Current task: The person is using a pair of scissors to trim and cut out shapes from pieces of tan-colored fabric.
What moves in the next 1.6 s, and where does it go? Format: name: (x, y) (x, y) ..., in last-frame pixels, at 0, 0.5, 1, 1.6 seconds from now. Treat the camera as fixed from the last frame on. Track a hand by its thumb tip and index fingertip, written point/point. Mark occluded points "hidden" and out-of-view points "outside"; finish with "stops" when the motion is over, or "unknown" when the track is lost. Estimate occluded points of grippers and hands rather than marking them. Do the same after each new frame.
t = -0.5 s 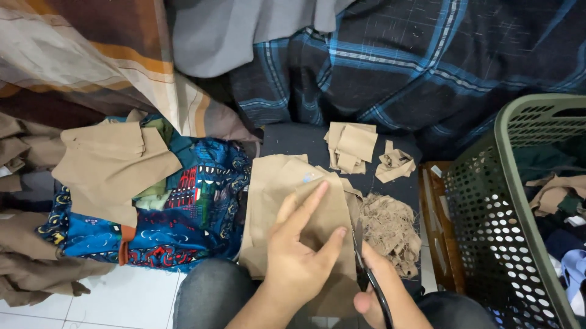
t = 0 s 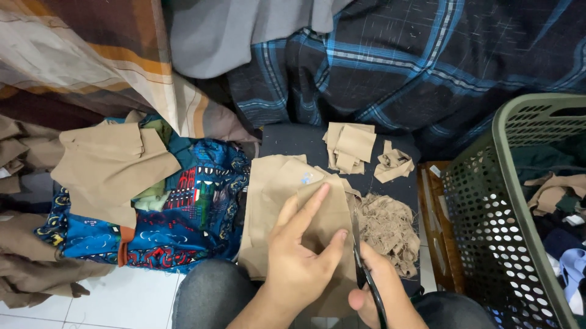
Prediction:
black-handled scissors: (363, 267) (361, 266) (360, 263) (371, 253)
right hand: (351, 286)/(330, 231) (349, 285)/(333, 244) (346, 283)/(340, 261) (355, 268)/(345, 237)

